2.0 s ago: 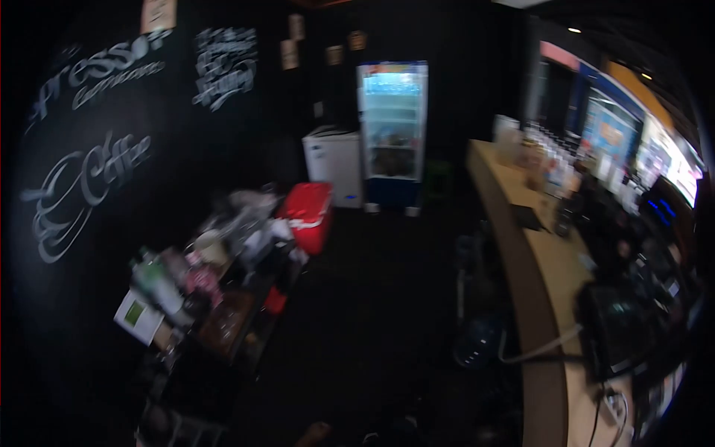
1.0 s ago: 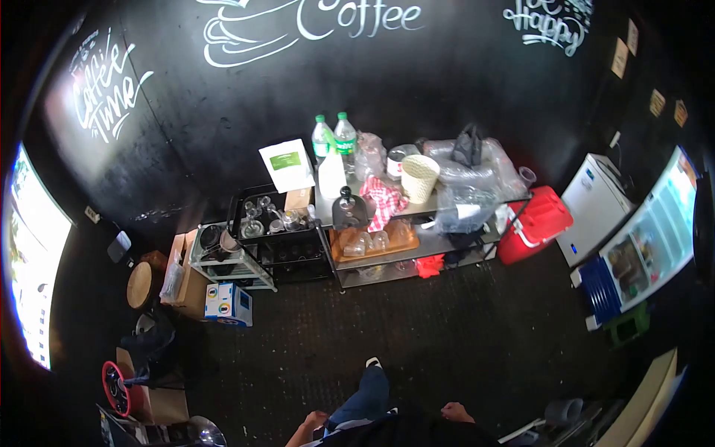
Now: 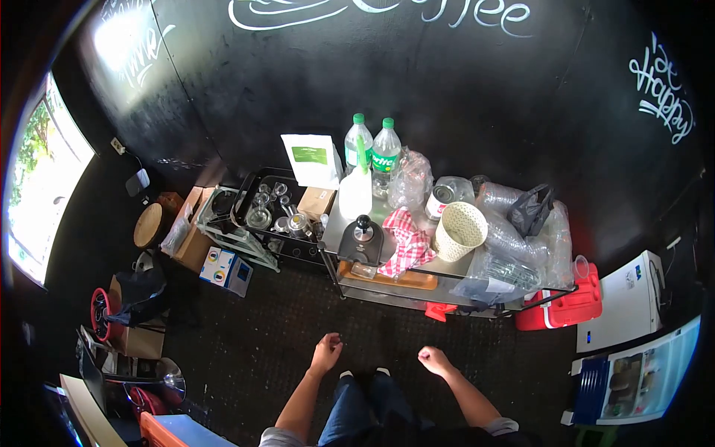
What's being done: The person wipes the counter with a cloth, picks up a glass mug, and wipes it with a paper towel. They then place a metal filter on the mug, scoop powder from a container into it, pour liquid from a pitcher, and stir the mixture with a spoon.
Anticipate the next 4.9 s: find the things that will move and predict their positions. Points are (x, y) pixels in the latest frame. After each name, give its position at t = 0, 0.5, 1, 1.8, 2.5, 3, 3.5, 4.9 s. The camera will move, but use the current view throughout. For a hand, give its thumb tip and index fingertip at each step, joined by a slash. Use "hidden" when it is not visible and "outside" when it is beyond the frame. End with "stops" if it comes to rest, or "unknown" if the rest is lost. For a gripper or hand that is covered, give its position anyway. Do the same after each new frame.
clear glass mug: hidden hidden hidden hidden (367, 314) (379, 321) (400, 326) outside
left hand: (341, 341)/(336, 333) (361, 289)/(353, 278) (362, 270)/(357, 254) (358, 279)/(351, 268) (355, 312)/(361, 311) (379, 346)/(369, 292) (387, 364)/(351, 291) outside
right hand: (417, 355)/(419, 353) (380, 287)/(384, 280) (374, 243)/(380, 237) (377, 247)/(377, 245) (377, 319)/(377, 322) (402, 339)/(391, 313) (383, 365)/(392, 323) outside

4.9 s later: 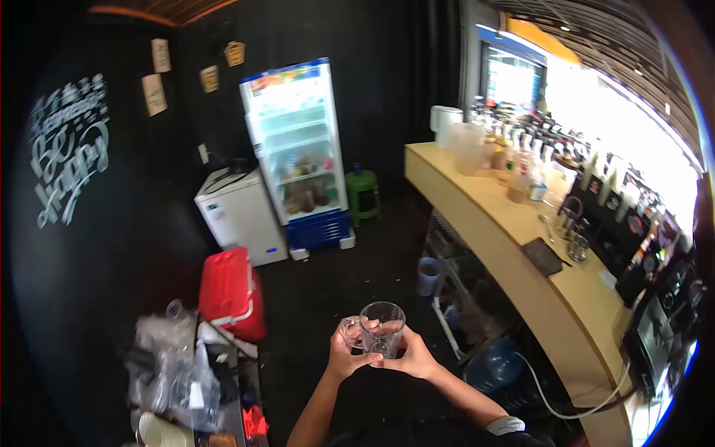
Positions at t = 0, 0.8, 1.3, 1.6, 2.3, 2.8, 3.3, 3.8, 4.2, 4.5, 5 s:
clear glass mug: (381, 330) (493, 218) (547, 223) (557, 231) (557, 235) (556, 232) (539, 213) (537, 206) (539, 211) (536, 210) (543, 223)
dark folded cloth: (543, 257) (543, 257) (575, 281) (591, 290) stops
white paper towel: (609, 278) (609, 278) (609, 278) (609, 278) (597, 221) (551, 215) (550, 206) (549, 206) (555, 201) (575, 199) (544, 198)
left hand: (381, 355)/(363, 317) (493, 232)/(491, 208) (545, 232)/(546, 214) (555, 241)/(553, 223) (548, 242)/(543, 218) (556, 241)/(556, 232) (542, 215)/(550, 212) (534, 215)/(550, 211) (532, 218)/(550, 213) (531, 203)/(549, 211) (539, 204)/(551, 214)
right hand: (374, 361)/(379, 328) (500, 235)/(514, 220) (564, 279)/(573, 272) (592, 285)/(599, 284) (597, 222)/(599, 220) (552, 224)/(552, 219) (559, 221)/(554, 202) (542, 207)/(542, 207) (548, 202)/(548, 200) (572, 199)/(570, 195) (541, 209)/(550, 186)

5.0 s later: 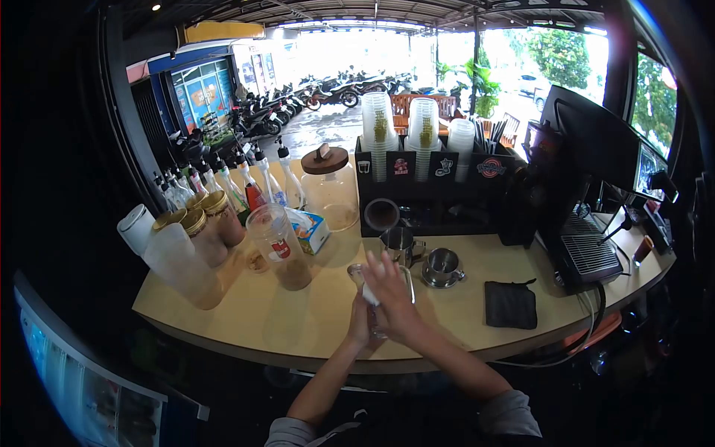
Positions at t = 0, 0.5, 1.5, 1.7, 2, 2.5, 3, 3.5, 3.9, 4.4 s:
clear glass mug: (385, 304) (381, 312) (354, 280) (372, 287) stops
white paper towel: (370, 294) (402, 298) (384, 324) (404, 289) (408, 312) (423, 298) (445, 307) (482, 275) (495, 259) (491, 263)
left hand: (355, 285)/(377, 272) (388, 318)/(389, 286) (365, 277)/(349, 261) (381, 288)/(356, 268) (394, 298)/(360, 275) (394, 291)/(351, 276) (448, 300)/(445, 303) (460, 300)/(458, 295) (439, 303)/(430, 287) (453, 291)/(438, 260)
right hand: (374, 305)/(362, 264) (397, 293)/(387, 292) (389, 316)/(381, 294) (398, 300)/(399, 274) (409, 310)/(406, 294) (443, 300)/(440, 295) (459, 315)/(467, 296) (496, 269)/(497, 264) (478, 267)/(472, 245) (451, 287)/(453, 245)

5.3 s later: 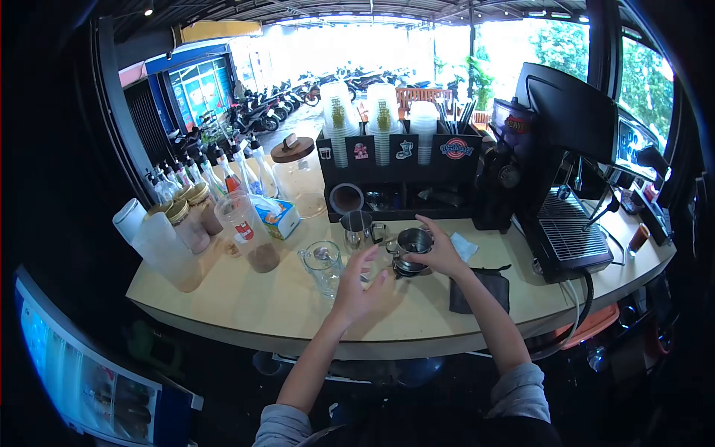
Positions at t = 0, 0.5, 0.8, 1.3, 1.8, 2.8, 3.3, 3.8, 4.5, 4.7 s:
clear glass mug: (324, 268) (324, 268) (323, 283) stops
metal coffee filter cup: (412, 250) (344, 230) (313, 245) stops
clear powder container with red label: (247, 232) (247, 232) (247, 232) (247, 232) (247, 232) (262, 246) (264, 246) (263, 245) stops
left hand: (385, 272)/(374, 245) (310, 267)/(282, 231) (320, 279)/(311, 252) (319, 280)/(312, 256) (252, 253)/(227, 236) (263, 272)/(249, 236) stops
right hand: (406, 257)/(417, 212) (331, 240)/(349, 188) (303, 255)/(317, 204) (300, 257)/(319, 212) (266, 229)/(272, 198) (260, 252)/(261, 246) (251, 251)/(256, 248) (252, 250)/(253, 247) (243, 236)/(243, 235) (241, 229)/(245, 225)

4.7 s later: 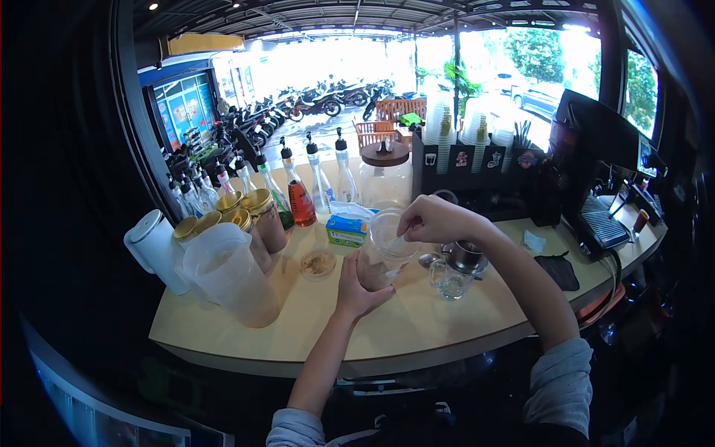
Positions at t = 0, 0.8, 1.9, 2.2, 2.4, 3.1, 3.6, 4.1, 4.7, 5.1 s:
clear powder container with red label: (384, 251) (379, 255) (374, 258) (375, 256) (376, 255) (376, 258) (366, 255) stops
white plastic spoon: (395, 242) (467, 211) (495, 223) (495, 234) (494, 237) (448, 206) hidden hidden hidden hidden
stainless steel pitcher: (467, 227) (467, 227) (467, 227) (467, 227) (467, 227) (467, 227) (467, 227) (467, 227) (473, 230) (497, 212)
left hand: (390, 287)/(363, 248) (402, 291)/(374, 256) (402, 290)/(377, 261) (404, 289)/(380, 261) (403, 289)/(380, 262) (402, 288)/(364, 261) (390, 283)/(355, 256) (457, 259)/(433, 224) (459, 272)/(445, 240) (457, 273)/(442, 242)
right hand: (409, 235)/(403, 231) (489, 209)/(480, 202) (517, 231)/(510, 221) (521, 241)/(514, 232) (519, 245)/(513, 238) (485, 216)/(477, 203) (386, 219)/(375, 217) (489, 205)/(487, 200) (488, 217)/(488, 226) (511, 190)/(512, 198)

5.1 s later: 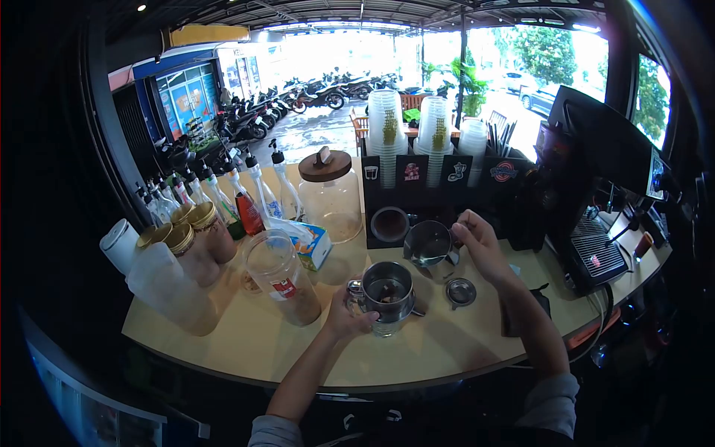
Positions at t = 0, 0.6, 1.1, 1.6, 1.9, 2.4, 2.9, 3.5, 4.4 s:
stainless steel pitcher: (430, 248) (422, 250) (414, 249) (414, 249) (414, 249) (419, 245) (413, 240) (413, 242) (398, 237)
right hand: (455, 219)/(457, 229) (434, 222)/(452, 223) (420, 226)/(440, 223) unknown

